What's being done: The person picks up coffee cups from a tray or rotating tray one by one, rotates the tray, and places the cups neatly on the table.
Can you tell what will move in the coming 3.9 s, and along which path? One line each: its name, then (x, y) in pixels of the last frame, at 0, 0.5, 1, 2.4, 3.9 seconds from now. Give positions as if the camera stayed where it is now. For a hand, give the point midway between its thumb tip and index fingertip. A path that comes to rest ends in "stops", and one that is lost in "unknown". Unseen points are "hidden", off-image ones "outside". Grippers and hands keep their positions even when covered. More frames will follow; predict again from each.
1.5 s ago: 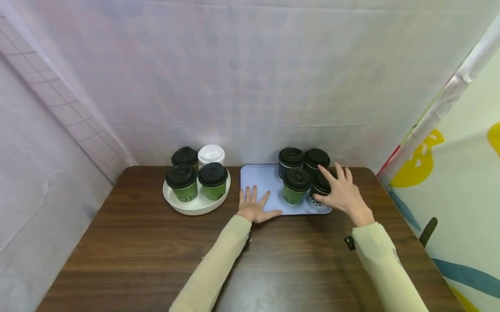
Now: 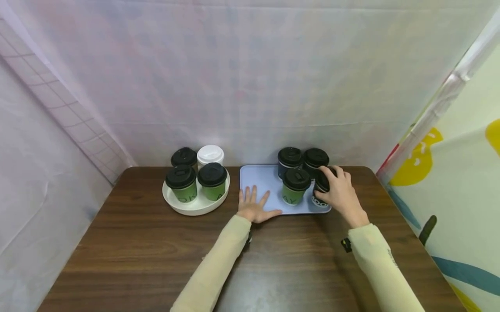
black coffee cup with black lid: (323, 189) (339, 195) (353, 204) (375, 213) (380, 212)
right hand: (316, 179) (332, 187) (345, 195) (366, 201) (331, 188)

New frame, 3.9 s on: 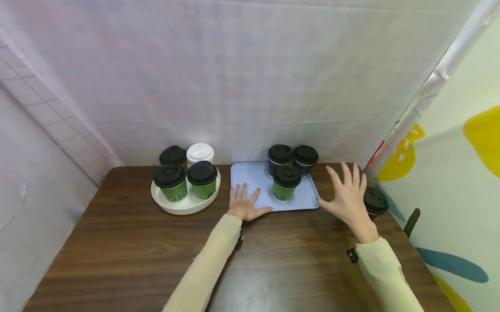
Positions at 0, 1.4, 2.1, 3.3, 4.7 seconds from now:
green coffee cup with black lid: (286, 183) (282, 182) (282, 183) (295, 185) (318, 195)
right hand: (320, 184) (271, 176) (272, 177) (286, 178) (308, 186)

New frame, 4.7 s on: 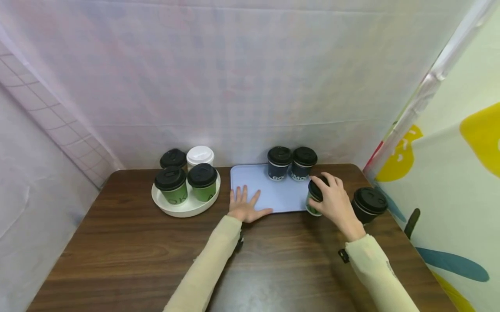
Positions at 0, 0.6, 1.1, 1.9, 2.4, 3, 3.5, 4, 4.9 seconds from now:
green coffee cup with black lid: (317, 196) (324, 202) (330, 205) (331, 208) stops
right hand: (308, 187) (315, 192) (321, 196) (322, 199) (323, 195) (298, 177) (287, 163) (294, 160) (292, 157)

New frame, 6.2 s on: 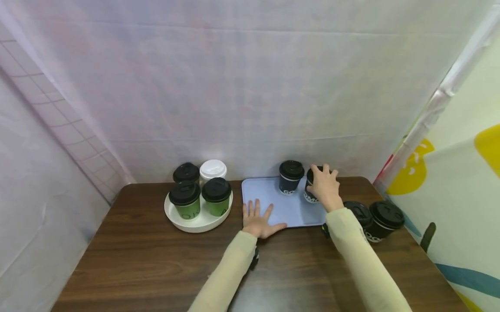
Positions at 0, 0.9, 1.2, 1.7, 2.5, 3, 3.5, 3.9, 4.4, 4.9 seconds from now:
dark blue coffee cup with black lid: (315, 185) (314, 192) (313, 195) (314, 203) (317, 210) (319, 213) (320, 217) (322, 218) stops
right hand: (307, 175) (306, 184) (305, 186) (304, 193) (306, 200) (307, 203) (308, 207) (310, 209) stops

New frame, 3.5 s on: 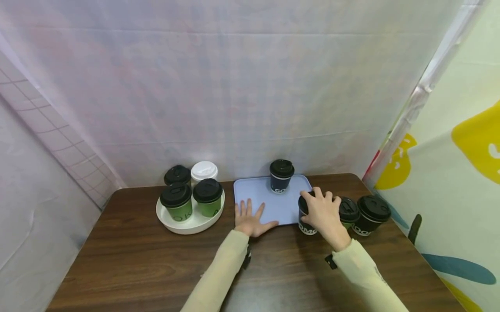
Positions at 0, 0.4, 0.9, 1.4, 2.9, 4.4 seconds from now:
right hand: (298, 204) (300, 206) (301, 209) (300, 210) (300, 213) (302, 216)

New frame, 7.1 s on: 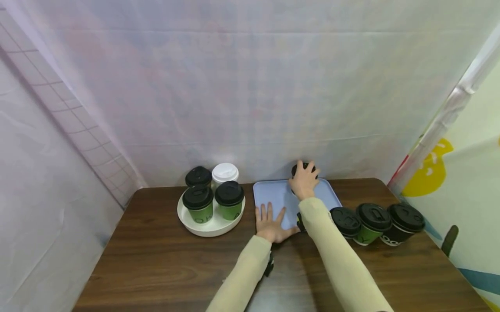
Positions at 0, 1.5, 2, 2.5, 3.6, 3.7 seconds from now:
dark blue coffee cup with black lid: (302, 178) (303, 195) (306, 205) (310, 215) (309, 230) (310, 230)
right hand: (292, 170) (293, 184) (296, 193) (298, 201) (296, 215) (296, 216)

